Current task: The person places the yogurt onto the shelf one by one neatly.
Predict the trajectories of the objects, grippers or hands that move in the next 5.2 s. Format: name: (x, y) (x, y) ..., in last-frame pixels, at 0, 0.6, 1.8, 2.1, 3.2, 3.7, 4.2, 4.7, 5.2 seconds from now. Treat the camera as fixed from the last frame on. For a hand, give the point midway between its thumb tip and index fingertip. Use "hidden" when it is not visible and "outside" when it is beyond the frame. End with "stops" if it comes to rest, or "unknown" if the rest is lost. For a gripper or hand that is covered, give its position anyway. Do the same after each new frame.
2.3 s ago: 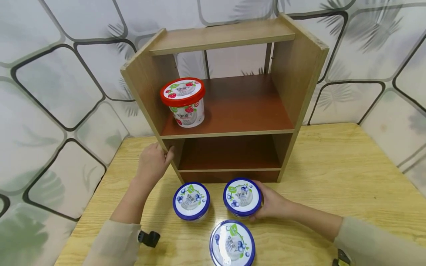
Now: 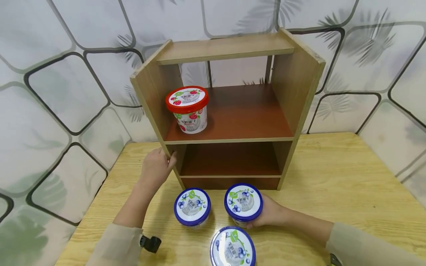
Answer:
blue-lidded yogurt tub: (244, 204) (246, 197) (250, 191) (250, 191) (250, 190) (253, 189) (253, 190) (254, 187) (259, 169)
right hand: (244, 210) (247, 202) (250, 196) (250, 195) (251, 196) (253, 194) (253, 194) (254, 194) (258, 177)

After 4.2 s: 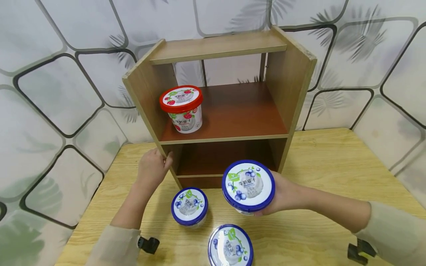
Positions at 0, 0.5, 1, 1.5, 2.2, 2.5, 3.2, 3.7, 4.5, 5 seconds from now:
blue-lidded yogurt tub: (249, 188) (249, 185) (255, 167) (257, 150) (252, 133) (251, 127) (244, 119) (239, 117) (239, 107) (238, 105)
right hand: (249, 192) (250, 191) (254, 175) (254, 158) (250, 141) (248, 134) (244, 122) (239, 120) (239, 109) (242, 106)

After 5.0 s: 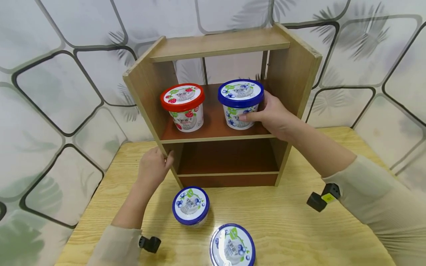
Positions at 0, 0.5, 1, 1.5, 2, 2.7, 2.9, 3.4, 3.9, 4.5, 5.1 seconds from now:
right hand: (244, 104) (258, 110) (265, 121) (257, 154) (241, 194) (236, 236) (235, 240) (238, 240) (236, 243) (232, 248) (232, 249)

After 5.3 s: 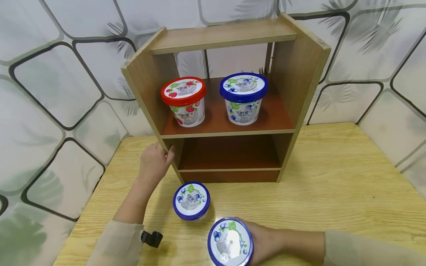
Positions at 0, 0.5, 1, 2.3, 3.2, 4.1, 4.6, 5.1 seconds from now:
blue-lidded yogurt tub: (230, 242) (230, 235) (233, 223) (242, 190) (241, 170) (233, 163) (223, 162) (216, 159)
right hand: (233, 245) (233, 236) (236, 226) (244, 196) (243, 176) (236, 167) (226, 165) (220, 162)

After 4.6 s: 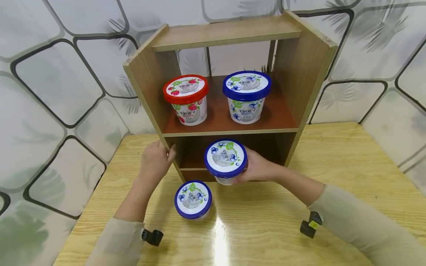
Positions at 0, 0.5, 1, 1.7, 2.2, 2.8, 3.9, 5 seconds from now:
blue-lidded yogurt tub: (226, 161) (219, 158) (212, 154) (203, 149) stops
right hand: (228, 164) (222, 161) (216, 156) (207, 148) (208, 146) (205, 145) (208, 144) (224, 147)

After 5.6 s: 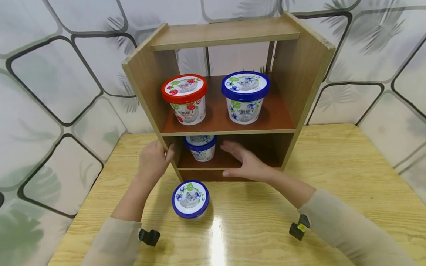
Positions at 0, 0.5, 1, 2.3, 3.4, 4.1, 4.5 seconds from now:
right hand: (224, 157) (216, 169) (215, 178) (209, 198) (201, 204) (194, 203) (193, 203)

